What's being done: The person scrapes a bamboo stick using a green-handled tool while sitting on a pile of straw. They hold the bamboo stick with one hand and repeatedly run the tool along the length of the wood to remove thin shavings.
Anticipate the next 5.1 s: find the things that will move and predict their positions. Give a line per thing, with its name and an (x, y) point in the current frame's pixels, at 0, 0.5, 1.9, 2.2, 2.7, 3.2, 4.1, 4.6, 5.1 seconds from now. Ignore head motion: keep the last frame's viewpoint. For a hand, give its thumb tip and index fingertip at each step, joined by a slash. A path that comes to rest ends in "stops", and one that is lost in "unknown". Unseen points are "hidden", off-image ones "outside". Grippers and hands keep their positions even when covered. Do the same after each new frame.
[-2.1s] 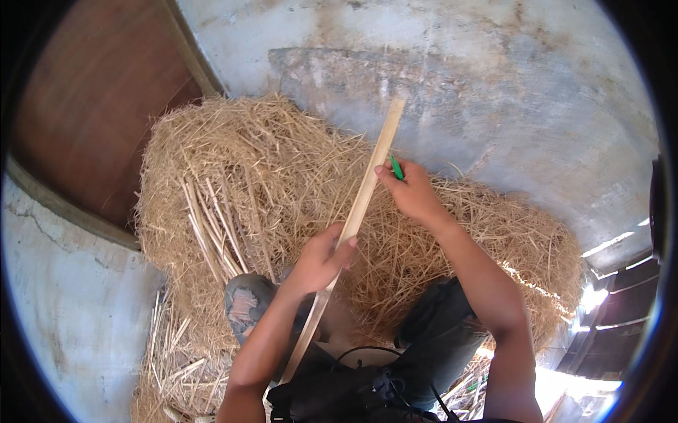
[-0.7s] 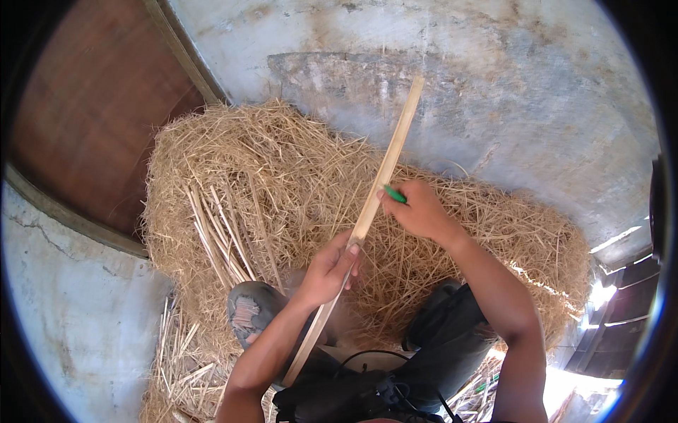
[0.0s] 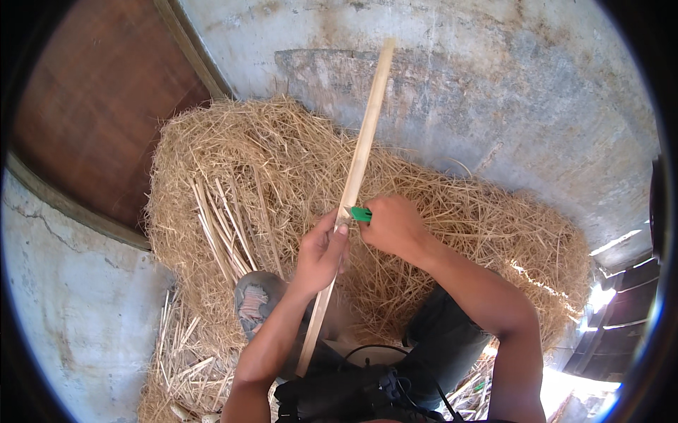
long flat bamboo stick: (345, 211) (334, 213) (347, 210) (356, 250) (341, 221) (335, 216) (341, 245) (342, 219) (333, 221)
green-handled utility knife: (361, 215) (357, 200) (363, 206) (439, 137) (400, 185) (353, 217) (494, 141) (359, 221) (350, 220)
left hand: (343, 227)/(345, 208) (335, 227)/(339, 211) (351, 231)/(344, 201) (357, 271)/(353, 237) (344, 244)/(330, 211) (340, 235)/(322, 207) (338, 275)/(335, 239) (337, 253)/(328, 216) (330, 254)/(319, 216)
right hand: (368, 220)/(375, 222) (369, 200)/(373, 200) (379, 211)/(379, 209) (439, 152)/(441, 155) (405, 194)/(407, 195) (369, 222)/(371, 221) (490, 155)/(493, 158) (373, 227)/(374, 224) (364, 217)/(366, 217)

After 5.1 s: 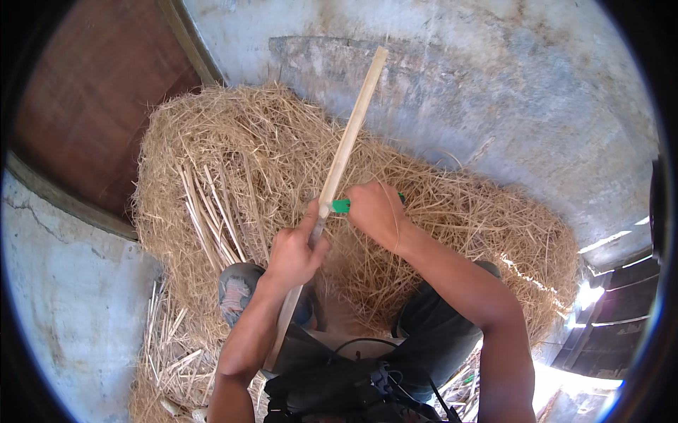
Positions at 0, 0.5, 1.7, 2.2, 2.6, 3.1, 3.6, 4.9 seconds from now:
long flat bamboo stick: (325, 207) (326, 211) (320, 222) (319, 241) (347, 265) (347, 230) (335, 217) (354, 249)
green-handled utility knife: (342, 206) (362, 167) (339, 221) (354, 186) (463, 135) (441, 158) (342, 231) (449, 129)
left hand: (321, 241)/(311, 202) (320, 248)/(312, 207) (320, 238)/(317, 214) (318, 251)/(315, 226) (334, 287)/(341, 259) (334, 256)/(353, 241) (331, 244)/(342, 235) (348, 272)/(357, 249)
right hand: (356, 204)/(359, 204) (374, 173)/(375, 174) (352, 229)/(353, 227) (365, 197)/(367, 197) (455, 149)/(462, 150) (431, 170)/(436, 172) (358, 242)/(361, 238) (454, 143)/(453, 142)

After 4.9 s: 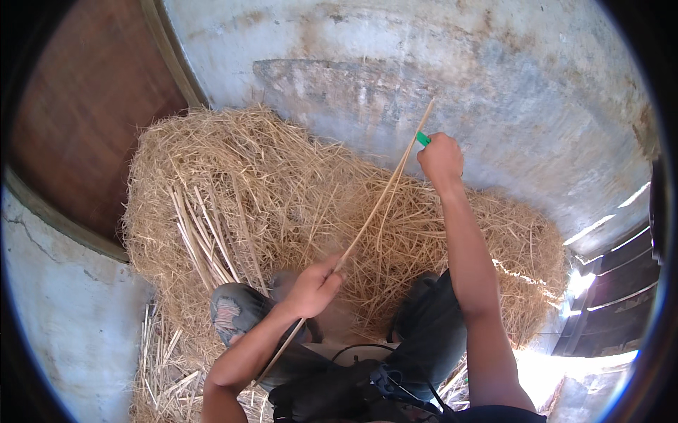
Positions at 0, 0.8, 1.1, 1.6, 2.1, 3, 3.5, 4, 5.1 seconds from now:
long flat bamboo stick: (344, 257) (316, 238) (319, 232) (314, 232) (330, 235) (351, 261) (323, 238) (328, 241) (322, 246)
green-handled utility knife: (424, 140) (454, 149) (352, 219) (331, 229) (376, 166) (501, 153) (416, 162) (389, 190) (350, 226)
left hand: (340, 279)/(347, 258) (318, 256)/(318, 240) (323, 245)/(319, 227) (321, 244)/(314, 224) (332, 250)/(319, 225) (339, 295)/(342, 272) (328, 261)/(318, 234) (332, 266)/(321, 237) (326, 267)/(317, 241)
right hand: (430, 153)/(429, 151) (447, 161)/(449, 162) (360, 228)/(362, 226) (343, 229)/(345, 229) (385, 168)/(384, 171) (496, 161)/(500, 162) (402, 166)/(406, 165) (368, 200)/(395, 209) (352, 235)/(363, 236)

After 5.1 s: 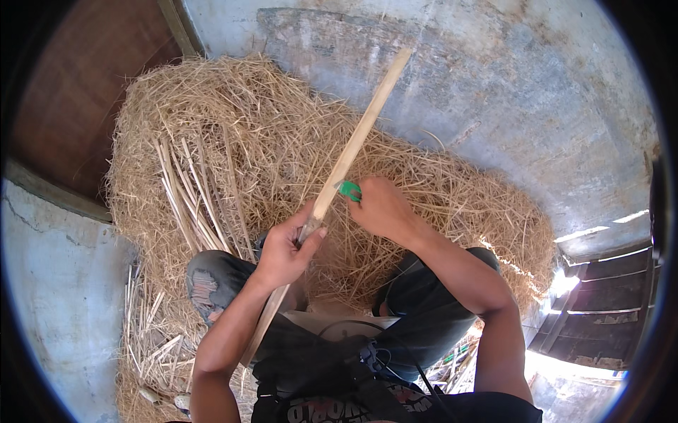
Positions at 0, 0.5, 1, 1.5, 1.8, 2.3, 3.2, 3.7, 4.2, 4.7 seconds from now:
long flat bamboo stick: (319, 210) (319, 203) (349, 185) (304, 183) (323, 182) (339, 183) (261, 195) (339, 213) (333, 187) (330, 192)
green-handled utility knife: (351, 190) (378, 169) (393, 149) (356, 223) (364, 177) (397, 141) (371, 171) (436, 137) (373, 171) (335, 204)
left hand: (322, 234)/(313, 204) (327, 224)/(315, 193) (337, 238)/(329, 205) (311, 214)/(298, 196) (320, 220)/(311, 195) (329, 225)/(324, 199) (325, 220)/(325, 212) (270, 266)/(266, 239) (324, 224)/(324, 235) (324, 222)/(326, 230)
right hand: (351, 201)/(363, 203) (347, 175)/(358, 191) (365, 154)/(371, 164) (336, 221)/(357, 223) (354, 183)/(362, 185) (381, 150)/(390, 160) (365, 188)/(372, 173) (429, 158)/(430, 150) (378, 190)/(382, 183) (351, 220)/(359, 217)

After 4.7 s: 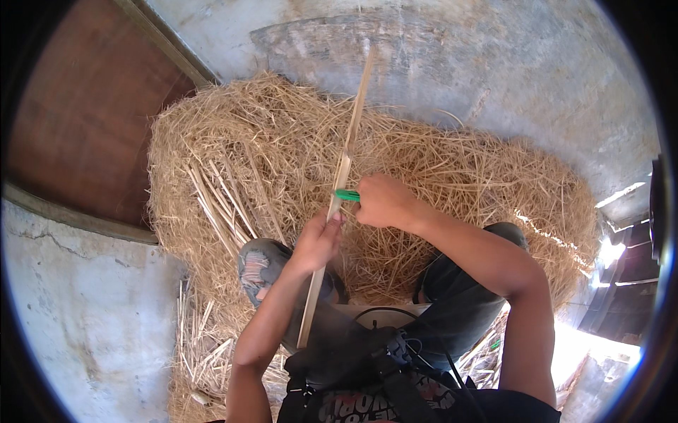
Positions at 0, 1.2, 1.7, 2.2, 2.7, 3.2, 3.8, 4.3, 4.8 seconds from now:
long flat bamboo stick: (340, 185) (337, 194) (331, 190) (336, 194) (331, 194) (341, 197) (331, 190) (340, 195) (354, 199)
green-handled utility knife: (349, 196) (352, 167) (347, 175) (353, 168) (344, 179) (356, 172) (366, 153) (353, 166) (365, 144)
left hand: (338, 214)/(343, 222) (337, 220)/(344, 226) (331, 221)/(338, 226) (336, 223)/(343, 227) (330, 225)/(336, 231) (339, 226)/(342, 233) (329, 224)/(337, 229) (336, 227)/(344, 230) (347, 234)/(354, 236)
right hand: (365, 209)/(373, 205) (369, 181)/(373, 181) (365, 188)/(369, 186) (368, 180)/(372, 180) (357, 193)/(362, 191) (374, 179)/(378, 179) (360, 176)/(368, 173) (349, 174)/(344, 163) (350, 153)/(354, 156)

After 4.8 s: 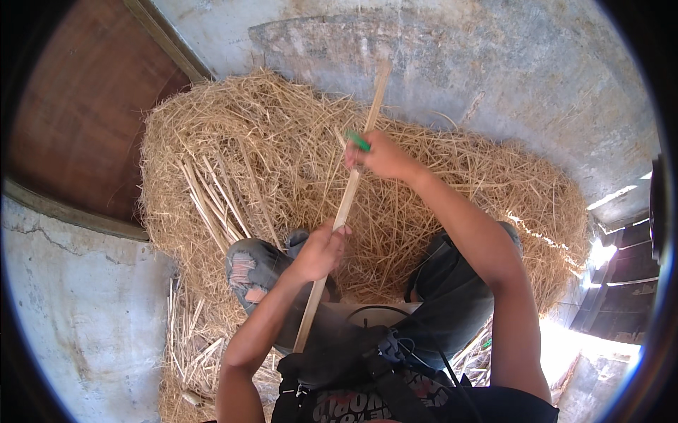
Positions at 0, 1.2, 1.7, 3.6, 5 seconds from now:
long flat bamboo stick: (349, 197) (357, 234) (318, 194) (327, 239) (342, 203)
green-handled utility knife: (360, 143) (417, 116) (354, 156) (393, 130) (410, 101)
left hand: (341, 232)/(348, 234) (340, 262)/(345, 268) (316, 230)/(325, 233) (321, 252)/(320, 244) (324, 251)/(337, 251)
right hand: (344, 151)/(349, 155) (403, 137)/(413, 142) (370, 166)/(373, 168) (397, 146)/(402, 148) (391, 116)/(401, 121)

